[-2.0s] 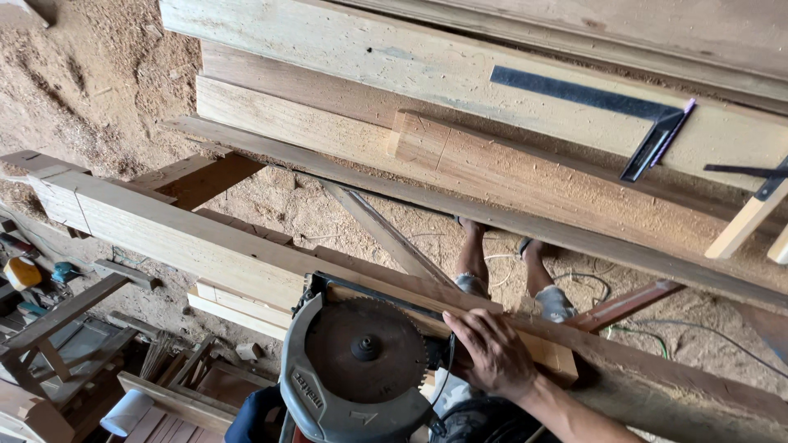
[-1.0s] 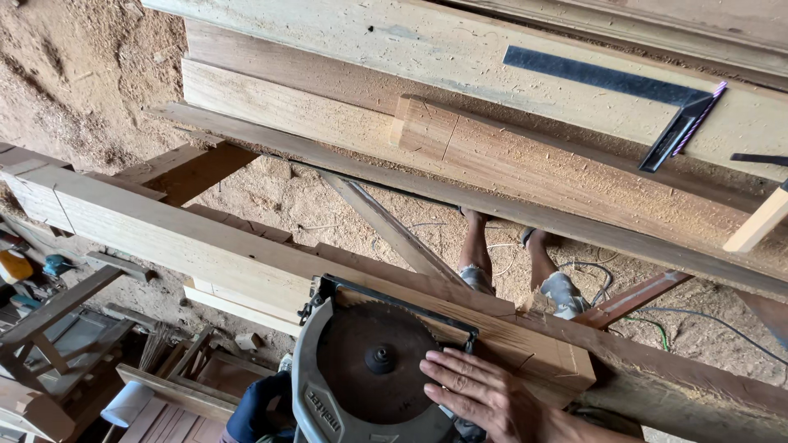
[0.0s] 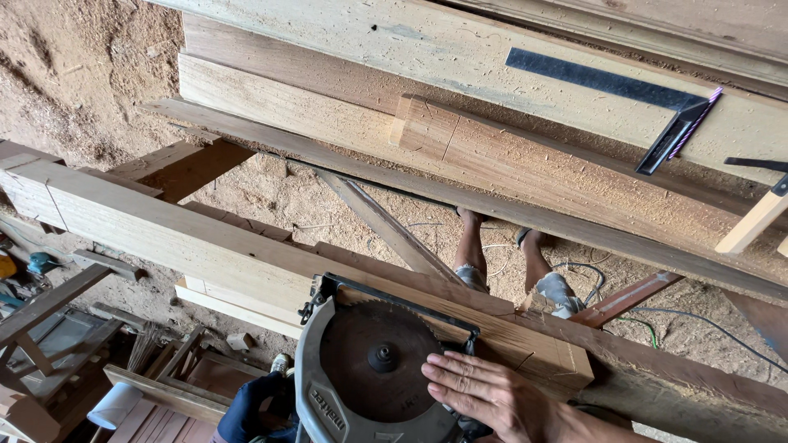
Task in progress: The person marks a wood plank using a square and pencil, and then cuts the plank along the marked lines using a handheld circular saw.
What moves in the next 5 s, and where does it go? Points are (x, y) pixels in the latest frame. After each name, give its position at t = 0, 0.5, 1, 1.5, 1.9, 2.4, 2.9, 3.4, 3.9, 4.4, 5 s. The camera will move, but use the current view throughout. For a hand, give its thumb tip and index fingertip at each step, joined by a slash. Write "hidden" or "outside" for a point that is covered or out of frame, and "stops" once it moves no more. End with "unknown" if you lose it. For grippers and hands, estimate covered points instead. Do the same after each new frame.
red and grey circular saw: (376, 369) (395, 400) (387, 346) (376, 366) (380, 355) stops
wooden rip fence with black metal bar: outside outside outside outside outside outside outside outside outside outside (570, 190)
left hand: (299, 426)/(279, 377) outside (354, 400)/(371, 412) outside outside (773, 332)/(757, 297) (738, 317)/(717, 291) (786, 291)/(749, 270) (748, 290)/(745, 267) outside (243, 421)/(244, 412)
right hand: (466, 431)/(429, 390) outside outside outside (688, 396)/(672, 404) outside/(787, 248) outside outside outside outside (568, 235)/(597, 219)

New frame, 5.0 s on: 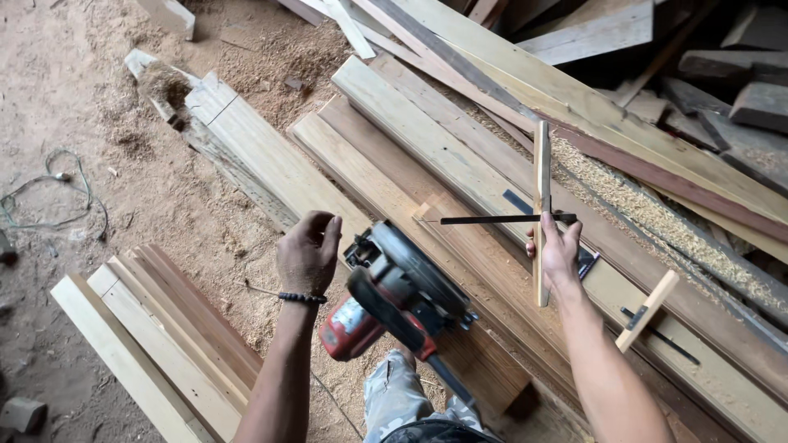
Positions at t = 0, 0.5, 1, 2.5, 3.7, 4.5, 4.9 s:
red and grey circular saw: (396, 295) (396, 295) (396, 295) (396, 295) (466, 371) (559, 440) (547, 431)
wooden rip fence with black metal bar: (542, 218) (478, 191) (470, 187) (382, 211) (427, 286) (507, 366) (485, 363)
left hand: (347, 224)/(346, 224) (362, 270)/(358, 260) (356, 259)/(353, 277) (344, 256)/(341, 268) (411, 339)/(407, 351) (485, 409)/(479, 415) (468, 399)/(467, 398)
right hand: (546, 213)/(556, 220) (475, 185)/(496, 179) (468, 182)/(486, 174) (397, 220)/(406, 201) (455, 422)/(449, 386) outside outside

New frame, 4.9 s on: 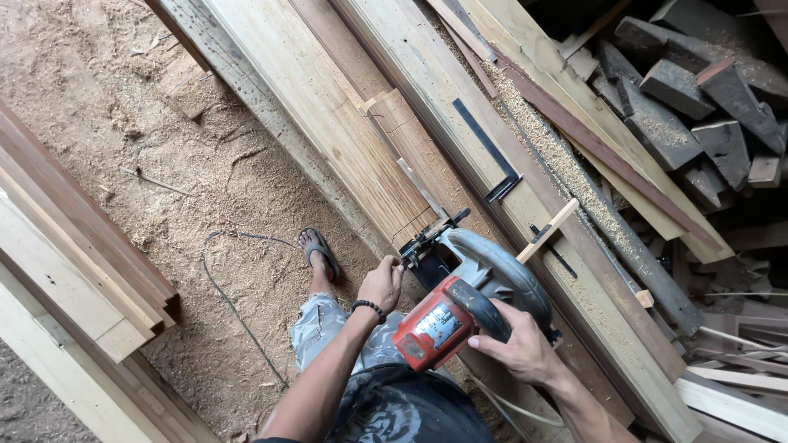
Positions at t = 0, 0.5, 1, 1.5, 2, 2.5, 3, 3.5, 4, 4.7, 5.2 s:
wooden rip fence with black metal bar: (433, 207) (426, 199) (422, 201) (419, 201) (419, 204) (418, 204) (418, 203) (417, 202) (416, 201) stops
left hand: (400, 266)/(398, 268) (403, 265)/(393, 271) (393, 272)/(391, 277) (393, 270)/(401, 265) (391, 271)/(399, 255) (391, 272)/(399, 250) stops
right hand: (470, 338)/(468, 315) (468, 342)/(468, 328) (461, 345)/(461, 324) (466, 347)/(469, 331) (465, 348)/(469, 332) (465, 349)/(467, 329) (465, 350)/(471, 338) (463, 349)/(466, 329) (464, 347)/(470, 333) (461, 344)/(461, 319) (461, 346)/(465, 324)

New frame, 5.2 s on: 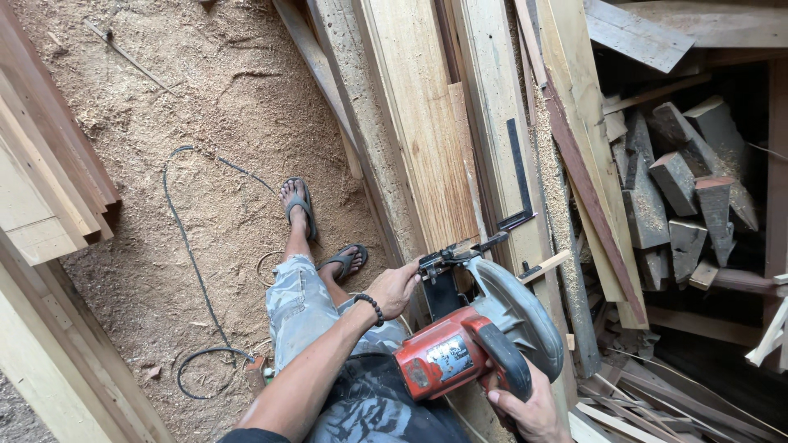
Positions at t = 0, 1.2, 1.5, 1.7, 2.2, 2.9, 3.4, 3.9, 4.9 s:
red and grey circular saw: (475, 330) (471, 319) (471, 318) (472, 318) (471, 318) (471, 319) (473, 319) (470, 315) (476, 347)
wooden rip fence with black metal bar: (478, 221) (476, 217) (478, 217) (480, 213) (480, 212) (481, 213) (483, 212) (479, 212) (481, 245)
left hand: (417, 277)/(428, 257) (413, 267)/(419, 243) (431, 276)/(430, 258) (425, 262)/(438, 257) (435, 265)/(426, 256) (436, 262)/(424, 252) (439, 266)/(431, 257) (431, 266)/(421, 267) (440, 291)/(426, 291)
right hand: (489, 391)/(491, 366) (484, 379)/(488, 364) (483, 378)/(487, 362) (483, 377)/(483, 356) (482, 375)/(481, 353) (482, 374)/(481, 354) (483, 375)/(482, 354) (481, 371)/(481, 350) (515, 393)/(486, 372)

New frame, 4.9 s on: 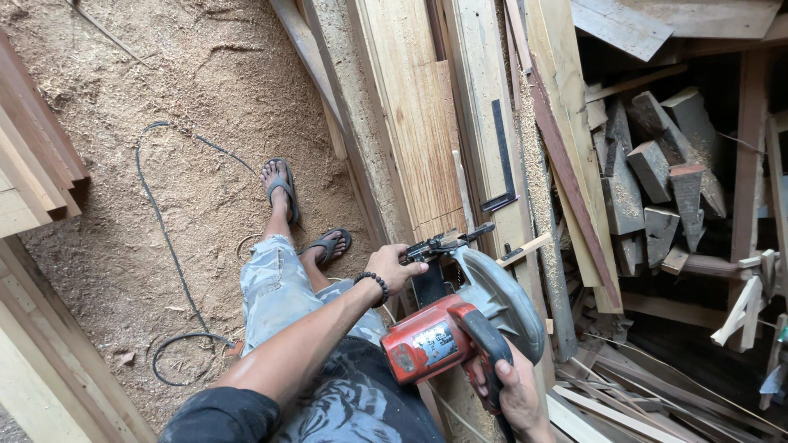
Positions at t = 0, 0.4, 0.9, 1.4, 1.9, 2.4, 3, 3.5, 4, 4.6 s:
red and grey circular saw: (461, 317) (463, 310) (462, 308) (458, 295) (454, 281) (452, 271) (463, 306) (486, 372) (484, 366) (488, 362)
wooden rip fence with black metal bar: (467, 214) (467, 207) (465, 201) (461, 188) (457, 172) (455, 163) (467, 202) (493, 280) (491, 278) (486, 279)
left hand: (425, 266)/(411, 266) (431, 260)/(409, 247) (427, 252)/(414, 256) (423, 238)/(410, 242) (420, 223)/(405, 228) (416, 212)/(402, 216) (421, 228)/(401, 218) (461, 248)/(465, 205) (486, 216)/(485, 174) (492, 190)/(483, 167)
right hand: (498, 357)/(469, 341) (502, 352)/(474, 335) (498, 345)/(473, 341) (493, 328)/(469, 322) (487, 309)/(467, 309) (486, 296)/(468, 301) (499, 337)/(480, 341) (524, 408)/(504, 392) (532, 390)/(521, 377) (479, 212)/(477, 220)

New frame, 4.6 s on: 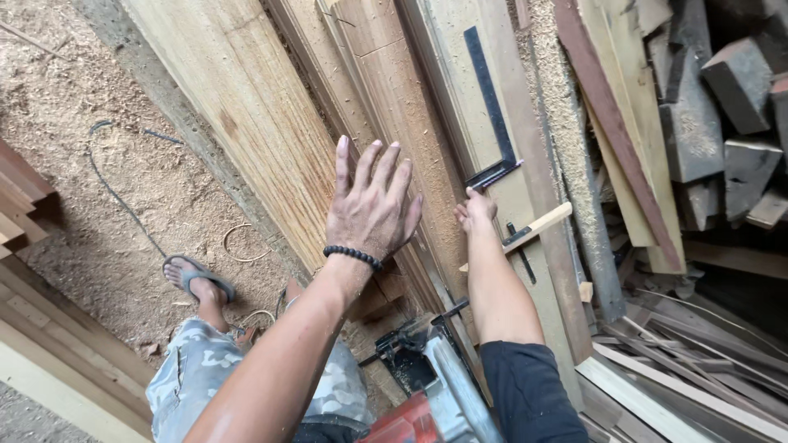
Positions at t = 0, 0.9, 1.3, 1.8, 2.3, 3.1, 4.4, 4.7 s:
metal try square: (496, 119) (565, 104) (389, 239) (412, 280) (525, 413) (521, 411) (470, 363) (469, 364)
left hand: (421, 196)/(407, 161) (454, 195)/(436, 158) (380, 318)/(406, 306) (386, 330)/(394, 268) (360, 263)/(323, 195) (357, 264)/(313, 195) (344, 235)/(327, 186) (325, 239)/(316, 188)
right hand: (469, 182)/(471, 190) (555, 225)/(573, 218) outside/(514, 438) (383, 331)/(381, 294) (377, 294)/(395, 302) (368, 301)/(384, 280) (379, 285)/(394, 280) (400, 284)/(415, 291)

